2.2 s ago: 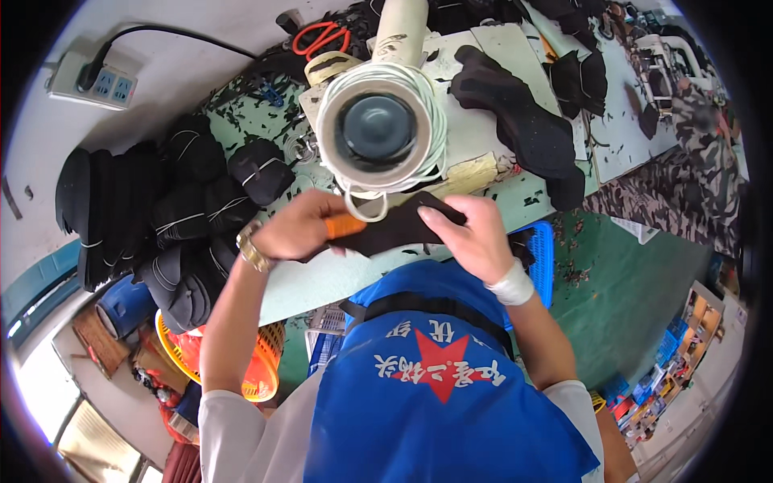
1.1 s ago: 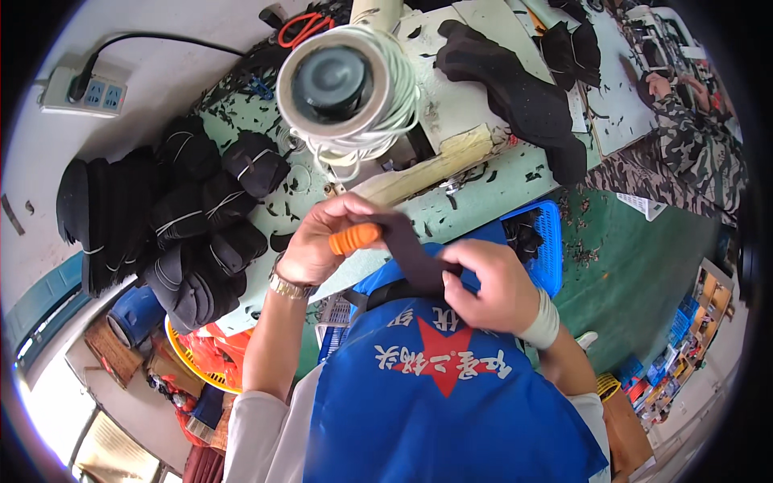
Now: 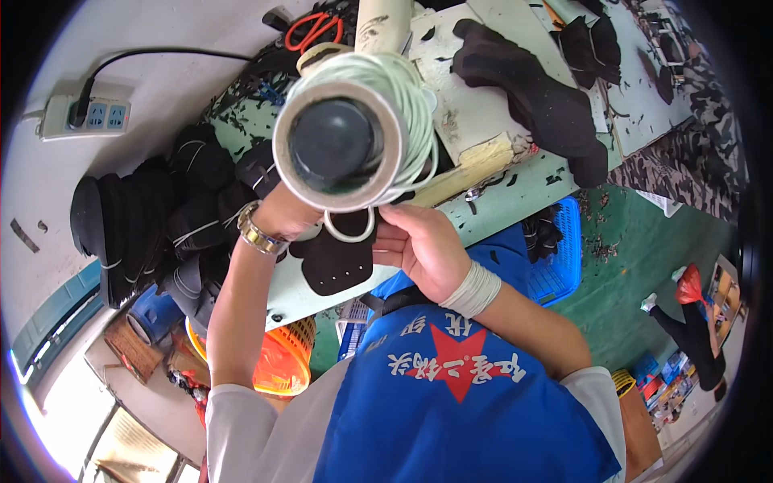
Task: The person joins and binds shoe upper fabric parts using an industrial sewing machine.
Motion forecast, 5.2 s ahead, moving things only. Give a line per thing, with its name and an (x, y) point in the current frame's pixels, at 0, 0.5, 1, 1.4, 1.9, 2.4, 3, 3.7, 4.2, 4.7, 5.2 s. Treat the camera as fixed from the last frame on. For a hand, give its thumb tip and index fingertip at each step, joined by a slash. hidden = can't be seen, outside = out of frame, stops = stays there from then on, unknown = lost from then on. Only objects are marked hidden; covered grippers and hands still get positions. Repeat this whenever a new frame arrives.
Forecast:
black fabric shoe upper piece: (341, 251) (397, 232) (375, 251) (339, 239) (341, 227) (310, 251) (325, 239) (338, 229) (404, 291) (392, 222) (383, 212)
left hand: (356, 192)/(361, 186) (347, 199)/(396, 221) (360, 216)/(371, 201) (312, 225)/(326, 213) (319, 230)/(333, 225) (317, 174)/(337, 164) (305, 172)/(332, 164) (315, 233)/(306, 232) (403, 290)/(384, 279) (340, 186)/(349, 193) (348, 183)/(346, 201)
right hand: (386, 204)/(376, 219) (432, 283)/(441, 270) (432, 284)/(427, 274) (471, 234)/(473, 226) (537, 124)/(537, 116) (512, 152)/(518, 145) (424, 200)/(434, 204) (421, 244)/(432, 244) (418, 287)/(415, 270) (404, 197)/(433, 210) (431, 169)/(442, 160)

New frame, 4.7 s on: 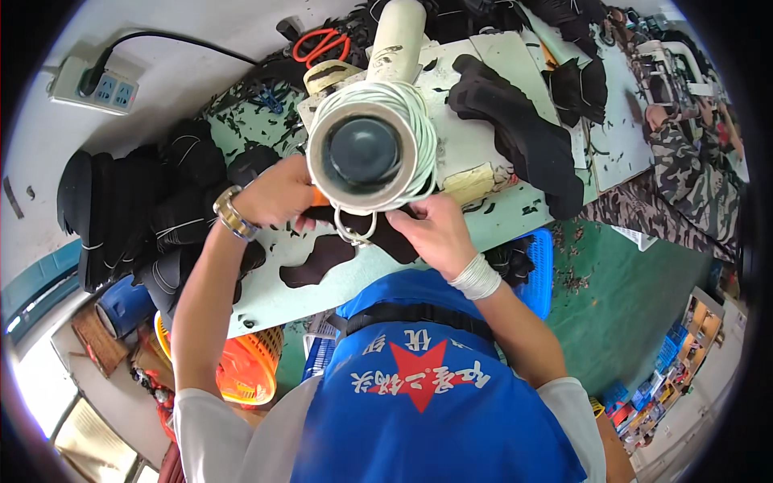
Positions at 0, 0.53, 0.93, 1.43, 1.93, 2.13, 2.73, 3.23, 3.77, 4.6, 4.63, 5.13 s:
black fabric shoe upper piece: (380, 232) (374, 221) (389, 208) (400, 249) (394, 240) (385, 248) (551, 113) (515, 126) stops
black fabric shoe upper piece: (318, 261) (318, 261) (318, 261) (318, 261) (318, 261) (318, 261) (318, 261) (322, 251) (383, 225) (405, 251) (403, 252) (401, 245)
left hand: (334, 194)/(340, 202) (341, 192)/(337, 209) (379, 197)/(377, 204) (366, 224)/(376, 228) (368, 209)/(373, 214) (360, 235)/(372, 238) (332, 249)/(321, 254) (318, 275)/(318, 267) (344, 197)/(351, 184) (372, 223)/(380, 228) (371, 222)/(378, 227) (372, 228)/(376, 222)
right hand: (391, 212)/(416, 228) (421, 188)/(431, 181) (412, 192)/(416, 165) (394, 228)/(423, 242) (396, 204)/(411, 229) (399, 217)/(401, 238) (528, 147)/(538, 137) (473, 177)/(482, 156) (398, 223)/(401, 241) (392, 224)/(421, 241) (389, 227)/(418, 242) (405, 212)/(412, 238)

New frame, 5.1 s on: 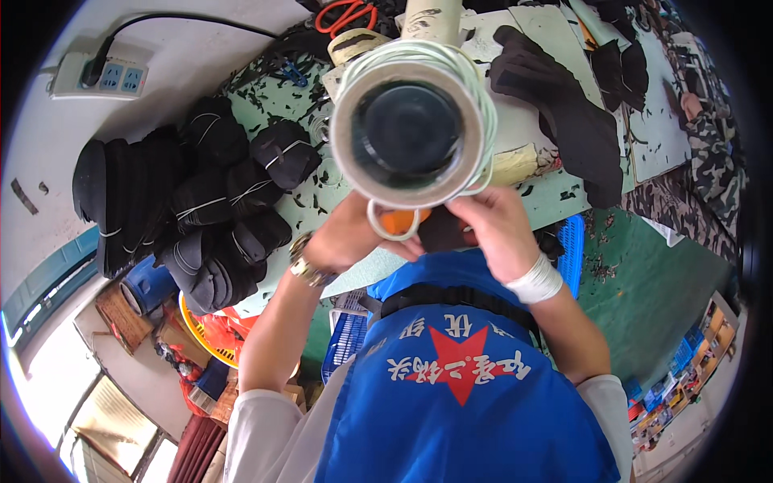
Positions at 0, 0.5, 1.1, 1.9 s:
black fabric shoe upper piece: (440, 229) (486, 174) (556, 119) (556, 119)
black fabric shoe upper piece: hidden hidden (365, 263) (508, 176)
left hand: (408, 208)/(412, 201) (383, 203)/(387, 195) (357, 278)/(354, 269) (394, 217)/(408, 178)
right hand: (444, 193)/(450, 221) (471, 193)/(479, 206) (461, 209)/(473, 191) (480, 175)/(496, 185)

